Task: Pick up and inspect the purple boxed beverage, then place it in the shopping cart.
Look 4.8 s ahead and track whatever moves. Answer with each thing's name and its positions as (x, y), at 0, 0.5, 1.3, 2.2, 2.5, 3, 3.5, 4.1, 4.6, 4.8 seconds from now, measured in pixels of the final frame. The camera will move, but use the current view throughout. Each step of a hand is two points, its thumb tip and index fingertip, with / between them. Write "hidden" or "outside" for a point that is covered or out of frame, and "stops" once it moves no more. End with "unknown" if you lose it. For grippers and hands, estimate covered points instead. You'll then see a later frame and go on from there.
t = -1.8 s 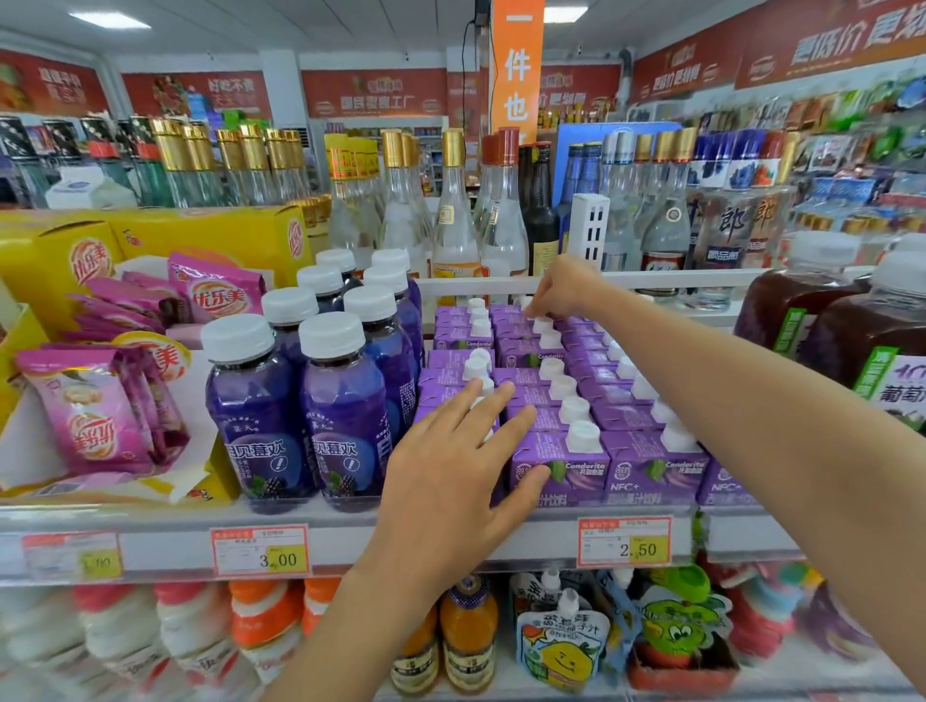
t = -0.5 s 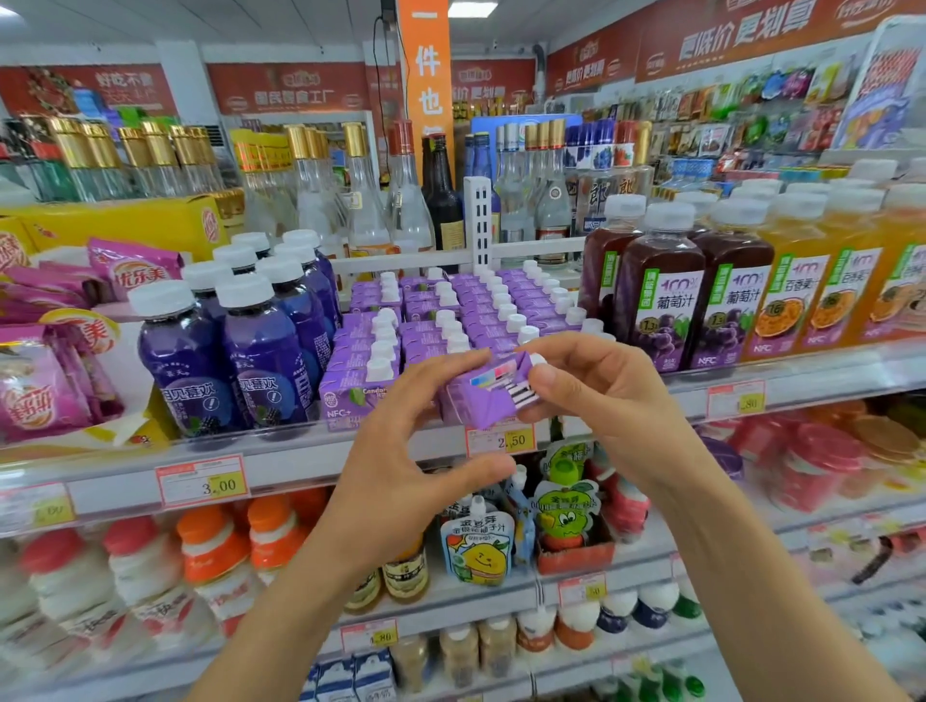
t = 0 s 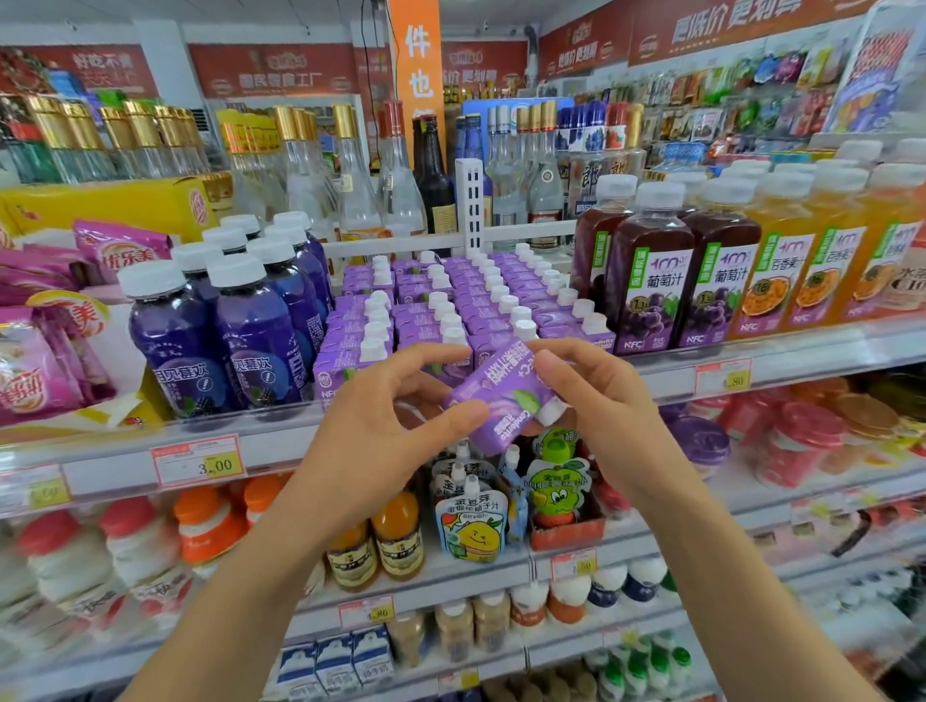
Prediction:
purple juice carton with white cap: (502, 395) (483, 383) (458, 343) (412, 251) (416, 259) (420, 278) stops
purple juice carton with white cap: hidden hidden hidden hidden hidden (418, 268) (404, 208) (442, 444) (481, 583) (475, 602)
left hand: (488, 402)/(480, 354) (472, 394)/(471, 353) (443, 351)/(438, 321) (412, 366)/(410, 338) (410, 366)/(408, 336) (410, 365)/(408, 334) (411, 365)/(410, 334) (406, 426)/(423, 439) (496, 613)/(488, 549) (479, 570)/(481, 581)
right hand: (539, 357)/(513, 355) (534, 365)/(503, 333) (509, 323)/(490, 311) (422, 230)/(421, 227) (425, 245)/(424, 239) (422, 256)/(434, 250) (423, 173)/(423, 185) (471, 419)/(450, 414) (513, 540)/(492, 578) (515, 576)/(488, 552)

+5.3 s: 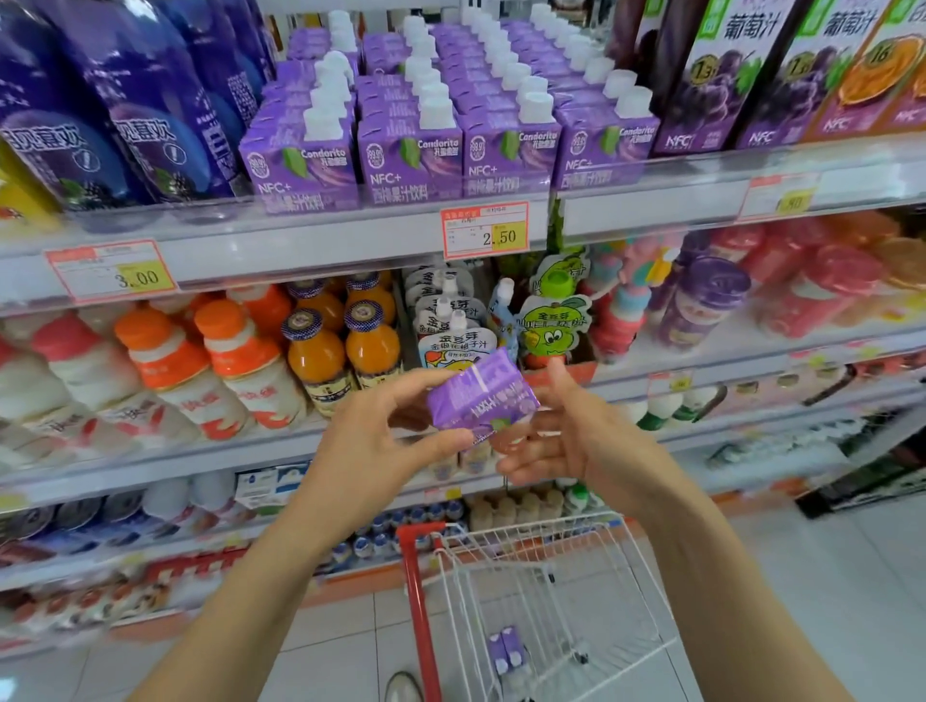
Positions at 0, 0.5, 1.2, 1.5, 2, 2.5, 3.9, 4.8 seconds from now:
purple juice carton with white cap: (483, 397) (474, 386) outside outside outside (395, 42) hidden hidden
purple juice carton with white cap: hidden hidden hidden hidden hidden hidden outside (407, 502)
left hand: (480, 431)/(475, 379) (457, 370)/(471, 371) (388, 128)/(361, 56) (384, 151)/(381, 119) (379, 150)/(382, 116) (377, 152)/(383, 117) outside (420, 355)/(430, 399)
right hand: (542, 362)/(491, 404) (518, 400)/(498, 344) outside outside outside (392, 5)/(403, 8) outside (457, 423)/(459, 382)

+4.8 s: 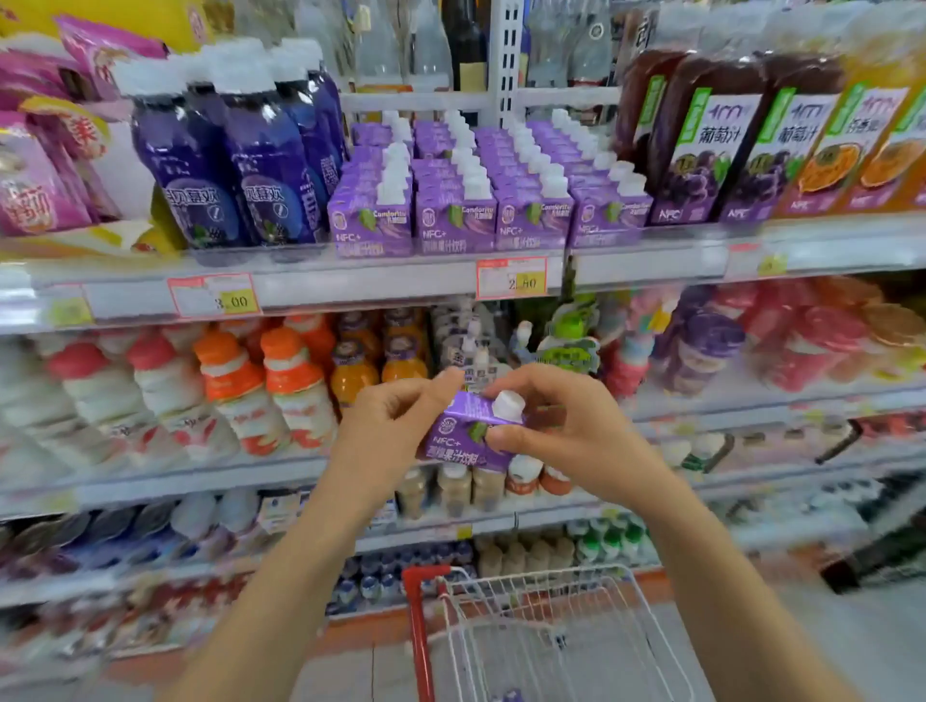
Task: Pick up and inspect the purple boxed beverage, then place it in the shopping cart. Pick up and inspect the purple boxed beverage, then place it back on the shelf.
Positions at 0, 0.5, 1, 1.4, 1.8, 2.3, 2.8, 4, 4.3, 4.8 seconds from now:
purple juice carton with white cap: (469, 431) (486, 598) (514, 663) (509, 665) (520, 655) stops
wire shopping cart with red handle: (543, 637) (543, 637) (543, 637) (543, 637) (543, 637) (526, 644) (546, 651) (690, 621) (687, 623) (691, 564)
left hand: (462, 364)/(462, 410) (445, 651)/(448, 627) (450, 690)/(450, 648) (441, 687)/(451, 652) (445, 688)/(447, 657) (433, 681)/(447, 630) (438, 697)/(466, 660) (597, 646)/(606, 620) (596, 646)/(604, 613) (596, 405)/(604, 394)
right hand: (484, 429)/(487, 398) (528, 640)/(545, 627) (539, 699)/(552, 697) outside (515, 660)/(521, 650) outside/(479, 696) outside (604, 684)/(635, 693) (611, 677)/(638, 688) (612, 402)/(611, 383)

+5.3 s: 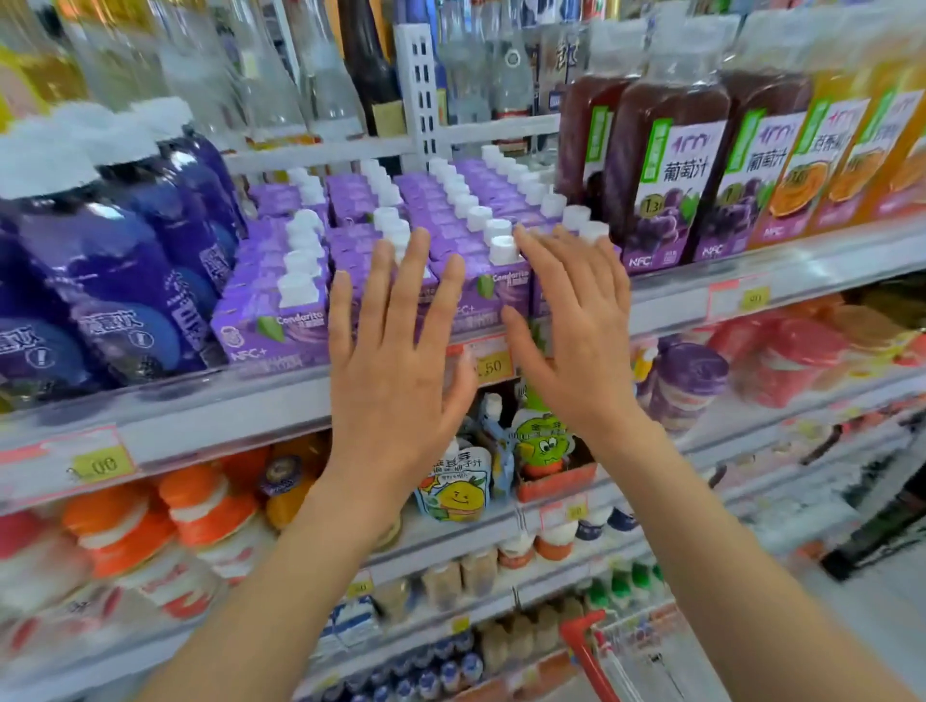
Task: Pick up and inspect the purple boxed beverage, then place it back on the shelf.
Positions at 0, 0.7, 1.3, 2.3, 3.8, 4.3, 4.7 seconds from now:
purple juice carton with white cap: (489, 290) (482, 288) (492, 216) (494, 162) (485, 260) (493, 292) (493, 292)
purple juice carton with white cap: (477, 249) (477, 249) (477, 249) (477, 249) (477, 249) (477, 249) (467, 226)
left hand: (458, 342)/(441, 254) (434, 283)/(409, 243) (430, 281)/(414, 247) (513, 194)/(491, 164) (445, 295)/(419, 234) (442, 312)/(438, 258) (443, 312)/(440, 256)
right hand: (512, 300)/(526, 235) (474, 255)/(476, 246) (506, 154)/(510, 165) (562, 129)/(521, 152) (497, 243)/(481, 224) (467, 206)/(478, 218) (479, 214)/(484, 222)

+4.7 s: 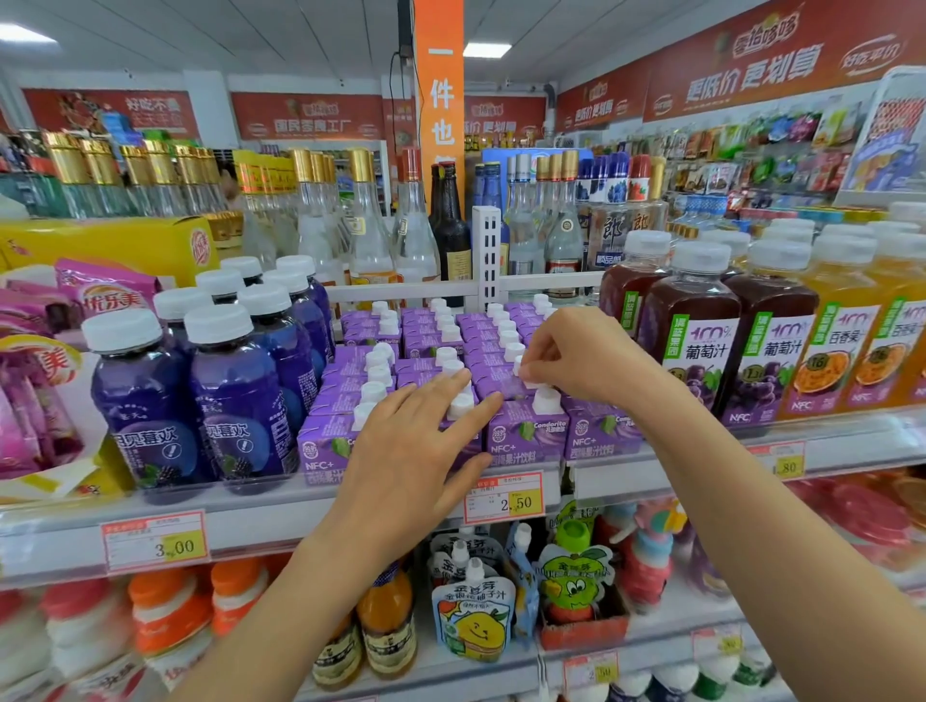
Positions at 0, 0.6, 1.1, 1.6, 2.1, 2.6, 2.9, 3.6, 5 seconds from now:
purple juice carton with white cap: (509, 388) (528, 379) (597, 391) (582, 392) (578, 388) (557, 403) (565, 341) (511, 390) (511, 390)
purple juice carton with white cap: hidden hidden hidden hidden hidden hidden hidden (503, 372) (545, 399)
left hand: (482, 449)/(486, 397) (472, 354)/(491, 351) (573, 416)/(559, 366) (545, 384)/(547, 353) (550, 414)/(555, 340) (528, 398)/(512, 333) (526, 409)/(489, 339) (487, 445)/(474, 387) (536, 416)/(526, 387)
right hand: (523, 365)/(527, 371) (577, 370)/(545, 346) (615, 324)/(591, 367) (598, 366)/(573, 381) (619, 337)/(566, 369) (599, 356)/(561, 341) (578, 301)/(565, 288) (513, 344)/(516, 346) (602, 383)/(571, 356)

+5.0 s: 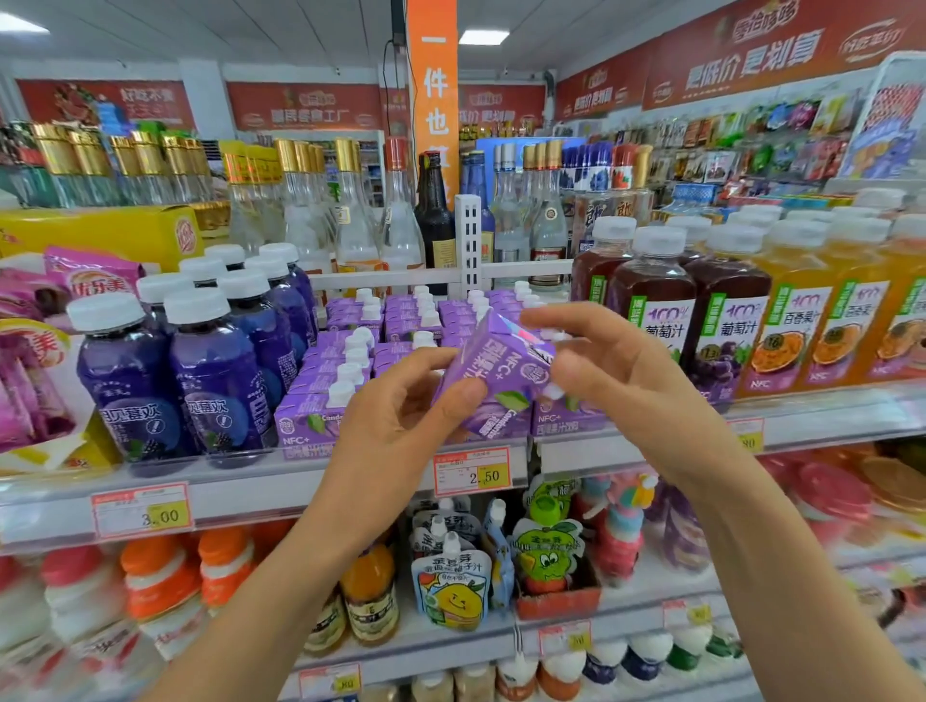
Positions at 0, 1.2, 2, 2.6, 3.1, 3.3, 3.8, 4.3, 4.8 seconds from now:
purple juice carton with white cap: (495, 372) (503, 371) (486, 345) (476, 352) stops
purple juice carton with white cap: hidden hidden hidden hidden (469, 340) (471, 308) (482, 416) (527, 486) (521, 526)
left hand: (487, 387)/(483, 363) (498, 396)/(479, 358) (482, 349)/(455, 291) (449, 413)/(428, 369) (442, 409)/(432, 365) (447, 406)/(436, 363) (436, 385)/(451, 390) (534, 541)/(515, 475) (515, 560)/(515, 518)
right hand: (546, 356)/(524, 333) (542, 334)/(521, 317) (525, 302)/(513, 297) (485, 333)/(481, 334) (482, 332)/(493, 329) (488, 274)/(487, 278) (520, 434)/(496, 368) (573, 459)/(535, 478) (563, 520)/(534, 492)

